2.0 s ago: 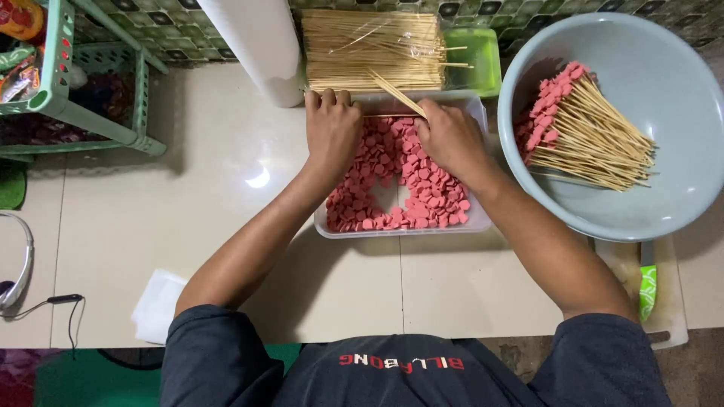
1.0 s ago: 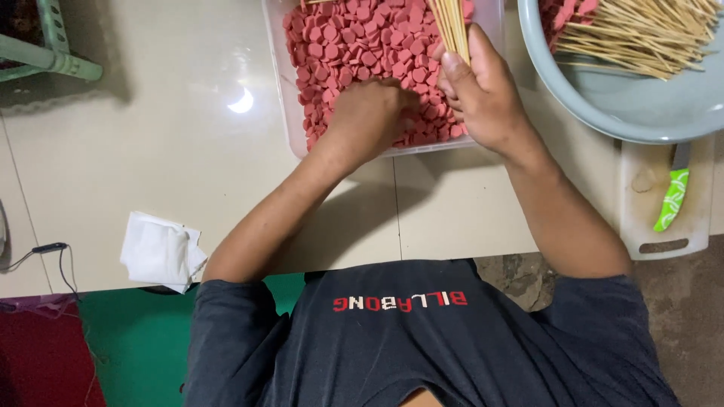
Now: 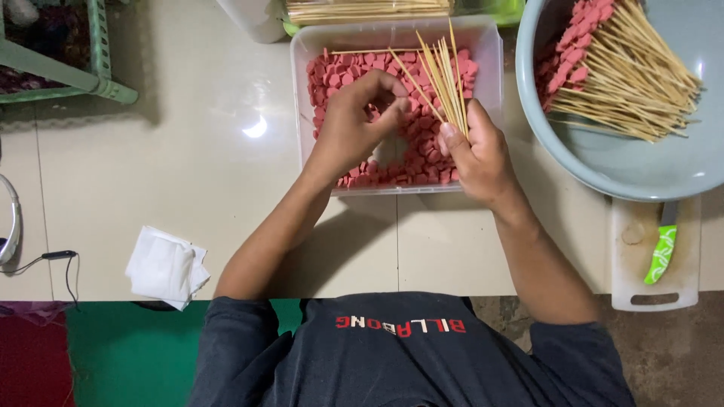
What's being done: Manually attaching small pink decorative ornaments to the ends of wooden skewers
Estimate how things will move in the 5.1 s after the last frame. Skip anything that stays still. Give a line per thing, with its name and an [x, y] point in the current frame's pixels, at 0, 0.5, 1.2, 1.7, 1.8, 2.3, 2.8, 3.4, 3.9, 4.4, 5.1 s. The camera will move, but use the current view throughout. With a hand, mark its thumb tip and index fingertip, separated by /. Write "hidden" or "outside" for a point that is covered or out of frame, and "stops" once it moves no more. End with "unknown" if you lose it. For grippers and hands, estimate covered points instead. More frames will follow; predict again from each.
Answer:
bunch of wooden skewers: [454, 107] [448, 107] [449, 106] [448, 106] [447, 106] [449, 107] [450, 105] [452, 101] [401, 60] [377, 38] [440, 27]
small pink ornament: hidden [370, 51] [374, 53] [376, 54] [376, 55] [388, 66] [389, 65] [396, 63] [351, 55] [315, 49] [325, 62]
single wooden skewer: [428, 99] [411, 103] [412, 102] [414, 104] [415, 105] [423, 112] [424, 110] [429, 106] [382, 69] [360, 42] [383, 70]
left hand: [407, 102]/[406, 102] [371, 62]/[372, 45] [375, 64]/[377, 47] [376, 68]/[376, 48] [379, 71]/[375, 47] [373, 74]/[378, 49] [373, 81]/[380, 49] [369, 90]/[376, 47] [402, 148]/[401, 134] [402, 158]/[406, 140] [405, 147]/[393, 144]
right hand: [446, 125]/[439, 121] [442, 128]/[447, 133] [444, 126]/[449, 135] [442, 126]/[448, 132] [443, 125]/[448, 131] [444, 127]/[449, 131] [444, 126]/[449, 129] [448, 124]/[451, 133] [408, 77]/[412, 71] [391, 46]/[392, 39] [441, 43]/[444, 40]

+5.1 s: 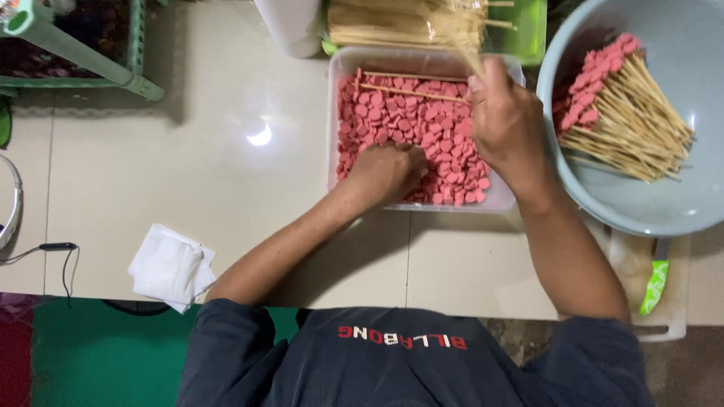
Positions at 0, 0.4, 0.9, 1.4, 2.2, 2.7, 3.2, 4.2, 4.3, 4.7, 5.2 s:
bunch of wooden skewers: [475, 66] [482, 103] [482, 122] [481, 124] [484, 128] [484, 136] stops
left hand: [424, 169]/[412, 165] [422, 157]/[427, 147] [435, 144]/[450, 128] [427, 145]/[443, 136] [427, 103]/[428, 87] [424, 101]/[428, 76] [428, 101]/[429, 88] [433, 107]/[432, 89] [430, 109]/[435, 84] [434, 103]/[444, 85] [429, 100]/[444, 85]
right hand: [475, 79]/[477, 77] [475, 122]/[465, 127] [477, 144]/[467, 148] [477, 145]/[466, 146] [474, 145]/[480, 152] [469, 152]/[473, 154] [467, 152]/[476, 157] [466, 152]/[474, 158] [468, 151]/[471, 150] stops

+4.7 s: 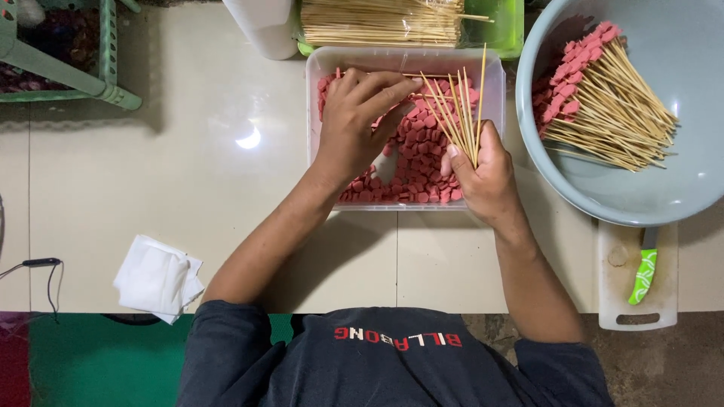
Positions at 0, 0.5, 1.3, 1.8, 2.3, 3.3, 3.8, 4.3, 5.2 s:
bunch of wooden skewers: [467, 131] [467, 132] [468, 131] [432, 104] [376, 63] [419, 46] [449, 104] [455, 111] [450, 112]
small pink ornament: [419, 93] [419, 94] [420, 94] hidden hidden [337, 85] stops
left hand: [412, 100]/[420, 83] [406, 98]/[420, 82] [399, 100]/[411, 72] [404, 160]/[403, 155] [397, 164]/[393, 155] [382, 159]/[395, 147] [388, 158]/[410, 139] [420, 159]/[433, 151] [417, 163]/[423, 156]
right hand: [452, 146]/[455, 143] [452, 146]/[454, 143] [452, 146]/[455, 142] [435, 128]/[432, 127] [395, 73]/[396, 68] [428, 73]/[425, 74] [445, 128]/[439, 131] stops

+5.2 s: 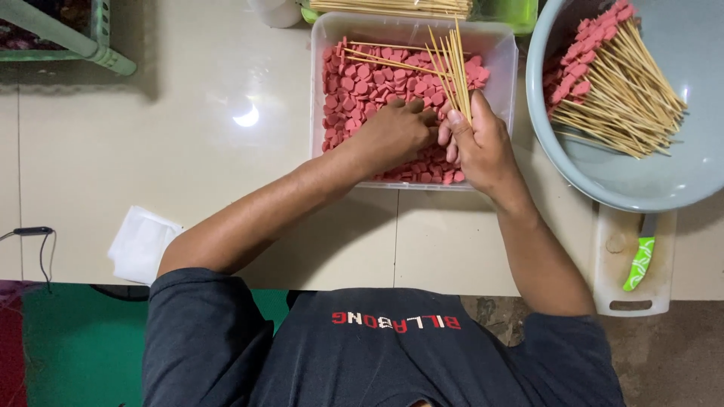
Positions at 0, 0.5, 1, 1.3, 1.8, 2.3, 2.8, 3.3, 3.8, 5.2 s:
small pink ornament: hidden hidden [405, 50] [409, 51] [410, 54] [415, 54] [420, 57] [421, 59] [415, 63] [421, 69]
left hand: [419, 143]/[426, 136] [414, 100]/[415, 83] [404, 55]/[409, 36] [405, 61]/[409, 40] [408, 63]/[412, 44] [410, 66]/[416, 40] [408, 73]/[418, 38] [407, 78]/[420, 40] [402, 57]/[411, 43] [402, 136]/[413, 124]

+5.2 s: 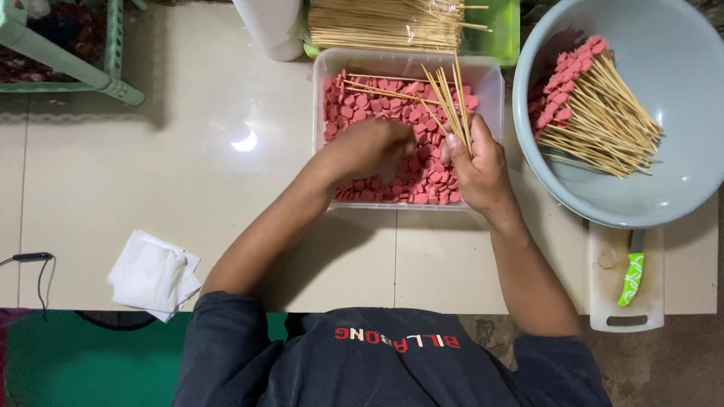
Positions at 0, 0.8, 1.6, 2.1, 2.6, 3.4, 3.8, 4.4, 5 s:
bunch of wooden skewers: [457, 118] [382, 57] [391, 53] [416, 64] [429, 120] [430, 126] [431, 126] [445, 124] [447, 128]
small pink ornament: [416, 96] [341, 85] [341, 85] [341, 85] [341, 85] [341, 85] hidden hidden hidden
left hand: [400, 157]/[410, 146] [402, 167]/[400, 158] [401, 162]/[398, 160] [392, 155]/[395, 157] [413, 169]/[419, 164] [391, 182]/[401, 171] [405, 101]/[404, 92] [397, 77]/[397, 60] [399, 85]/[402, 71]
right hand: [452, 132]/[444, 129] [404, 74]/[401, 72] [420, 69]/[406, 62] [425, 88]/[420, 89] [434, 143]/[427, 144] [432, 145]/[426, 147] [434, 146]/[428, 146] [440, 142]/[438, 135] [441, 143]/[444, 135]

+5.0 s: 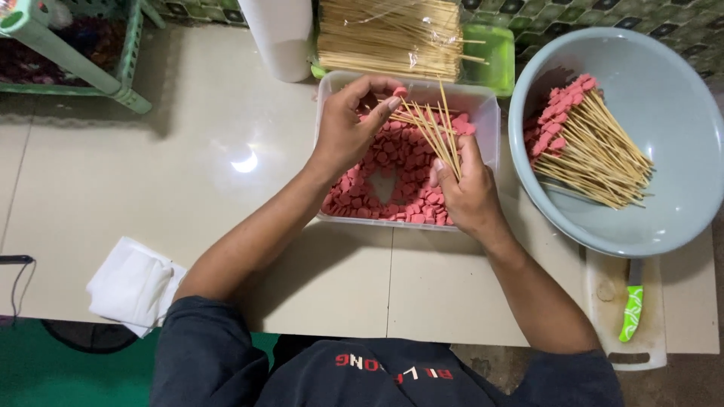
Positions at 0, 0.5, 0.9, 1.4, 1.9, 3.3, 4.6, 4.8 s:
bunch of wooden skewers: [445, 147] [447, 148] [448, 148] [451, 147] [449, 147] [453, 146] [391, 93] [377, 86]
small pink ornament: [399, 92] [400, 91] [400, 92] [400, 92] [399, 91] [413, 109] [340, 106] [340, 106]
left hand: [399, 102]/[402, 88] [398, 104]/[401, 90] [399, 101]/[402, 91] [400, 100]/[403, 89] [399, 99]/[402, 90] [406, 115]/[415, 101] [402, 189]/[402, 181] [399, 188]/[400, 180]
right hand: [438, 161]/[441, 153] [442, 162]/[443, 153] [438, 160]/[438, 143] [442, 160]/[439, 147] [441, 160]/[440, 149] [445, 158]/[446, 144] [409, 118]/[396, 103] [398, 105]/[387, 90]

